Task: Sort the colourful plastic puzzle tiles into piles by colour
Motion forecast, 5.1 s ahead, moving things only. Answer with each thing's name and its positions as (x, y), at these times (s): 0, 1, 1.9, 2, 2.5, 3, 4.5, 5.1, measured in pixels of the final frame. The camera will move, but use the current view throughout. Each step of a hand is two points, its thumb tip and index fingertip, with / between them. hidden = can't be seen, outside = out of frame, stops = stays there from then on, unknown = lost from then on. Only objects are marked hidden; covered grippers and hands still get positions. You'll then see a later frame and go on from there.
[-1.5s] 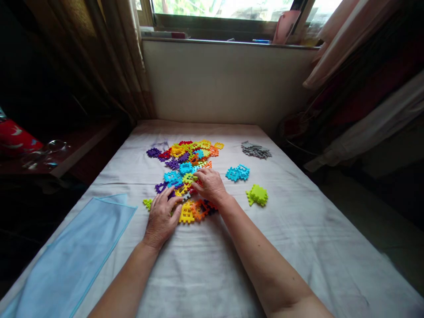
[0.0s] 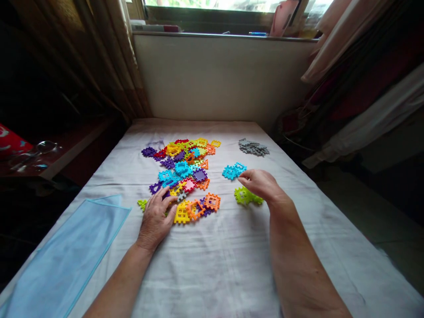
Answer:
light blue open tile: hidden (191, 173) (196, 171) (198, 170) (235, 165) (230, 168) hidden hidden
light blue open tile: (182, 168) (182, 168) (182, 168) (182, 168) (182, 168) (182, 168) (229, 169) (230, 169)
left hand: (174, 205)/(177, 199) (159, 198)/(159, 190) (149, 192)/(150, 189) stops
right hand: (241, 180)/(239, 184) (192, 185)/(195, 192) (197, 176)/(196, 168) (199, 175)/(199, 167) (235, 165)/(238, 160) (226, 166)/(227, 160) (228, 172)/(228, 165) (229, 172)/(229, 166)

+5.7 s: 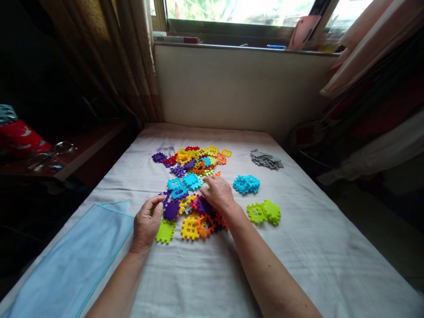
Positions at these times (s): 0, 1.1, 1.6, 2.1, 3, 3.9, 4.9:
solid light blue square tile: (192, 180) (253, 179) (254, 178) (253, 181) hidden hidden hidden
light blue square tile: hidden (195, 182) (195, 182) (194, 182) (237, 170) (238, 174) hidden
light blue frame tile: hidden hidden hidden hidden (190, 185) (190, 185) (234, 169)
right hand: (202, 189)/(202, 182) (253, 179)/(259, 171) (249, 175)/(250, 170) (196, 190)/(198, 182) (236, 176)/(237, 172) (213, 181)/(210, 179) (231, 174)/(230, 173)

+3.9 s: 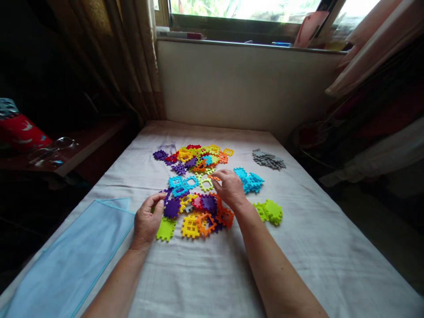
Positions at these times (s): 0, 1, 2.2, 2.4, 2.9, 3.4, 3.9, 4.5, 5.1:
light blue frame tile: (191, 183) (236, 167) (240, 173) (240, 173) (240, 173) (240, 173) hidden hidden hidden
light blue frame tile: (180, 191) (180, 191) (179, 192) (179, 192) (204, 176) (251, 178) (249, 181) hidden hidden
light blue window tile: (176, 182) (176, 182) (176, 182) (176, 182) (176, 182) (176, 182) (176, 182) (175, 180) (248, 174)
right hand: (214, 180)/(211, 177) (233, 173)/(231, 172) (174, 196)/(185, 191) (176, 195)/(185, 191) (204, 180)/(207, 176) (248, 177)/(251, 174) (207, 179)/(207, 177) (174, 185)/(181, 179) (246, 178)/(250, 174)

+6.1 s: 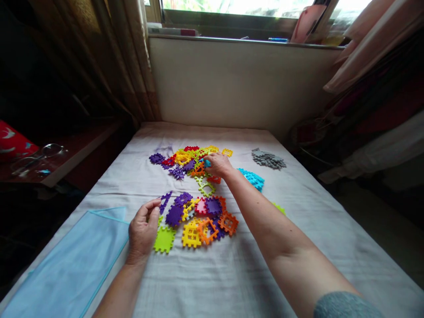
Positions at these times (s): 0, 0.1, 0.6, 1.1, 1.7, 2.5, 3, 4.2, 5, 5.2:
solid lime green square tile: (164, 239) (164, 239) (164, 239) (164, 239) (164, 239) (164, 239) (164, 239) (202, 252) (270, 218) (267, 218)
small light blue tile: (207, 163) (208, 163) (252, 173) hidden hidden hidden hidden hidden hidden hidden
bunch of light blue tiles: (252, 179) (252, 179) (252, 179) (254, 182) (280, 179) (302, 189) stops
left hand: (157, 208)/(159, 203) (157, 208)/(159, 203) (157, 208)/(160, 202) (157, 208)/(160, 202) (157, 207)/(159, 201) (157, 207)/(159, 201) (149, 210)/(153, 202) (191, 259)/(191, 250) (160, 228)/(153, 216) (163, 230)/(157, 219)
right hand: (208, 169)/(204, 161) (210, 168)/(207, 160) (249, 178)/(249, 167) (228, 184)/(230, 178) (262, 181)/(263, 176) (272, 177)/(271, 173) (211, 223)/(208, 209) (212, 255)/(206, 241) (280, 222)/(275, 220) (279, 220)/(276, 218)

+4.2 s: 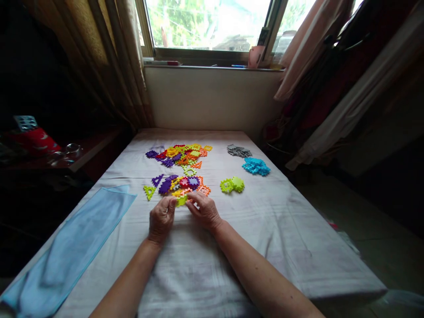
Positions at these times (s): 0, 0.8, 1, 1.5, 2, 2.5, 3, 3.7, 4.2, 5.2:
solid lime green square tile: (181, 200) (232, 185) (231, 186) (231, 187) (226, 188) stops
lime green triangle tile: (149, 192) (149, 192) (154, 192) (155, 193) (153, 187) (211, 191) (240, 185) hidden hidden hidden
lime green arch frame tile: (190, 172) (190, 172) (190, 172) (190, 172) (190, 172) (190, 172) (190, 172) (190, 172) (190, 172) (219, 173)
yellow window tile: (176, 198) (176, 198) (176, 198) (176, 198) (176, 198) (176, 198) (172, 190) (166, 179) hidden hidden
left hand: (172, 200)/(174, 202) (154, 197)/(149, 191) (156, 198)/(152, 192) (156, 199)/(151, 194) (153, 193)/(151, 193) (206, 197)/(206, 191) (192, 195)/(193, 192) (176, 193)/(180, 189) (165, 185)/(167, 181) (169, 188)/(171, 184)
right hand: (187, 202)/(185, 196) (238, 188)/(237, 189) (239, 187)/(238, 187) (238, 185)/(236, 185) (231, 186)/(228, 186) (214, 189)/(213, 188) (248, 185)/(245, 181) (225, 179)/(220, 177) (182, 189)/(181, 182) (216, 173)/(217, 175)

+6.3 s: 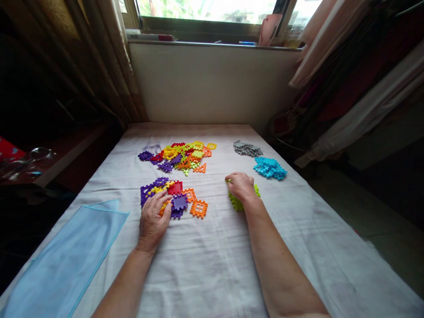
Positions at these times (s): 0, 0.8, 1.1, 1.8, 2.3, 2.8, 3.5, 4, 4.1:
small lime green tile: (186, 170) (186, 173) (188, 182) (231, 186) (236, 186) hidden hidden hidden hidden
lime green lattice tile: hidden hidden hidden (195, 165) (195, 165) (193, 166) (197, 175) (232, 177) (237, 182)
right hand: (231, 183)/(225, 182) (185, 177)/(186, 174) (194, 184)/(194, 183) (235, 181)/(233, 181) (198, 174)/(200, 166) (195, 167)/(192, 165) (198, 182)/(199, 173) (230, 182)/(229, 174) (238, 186)/(236, 177)

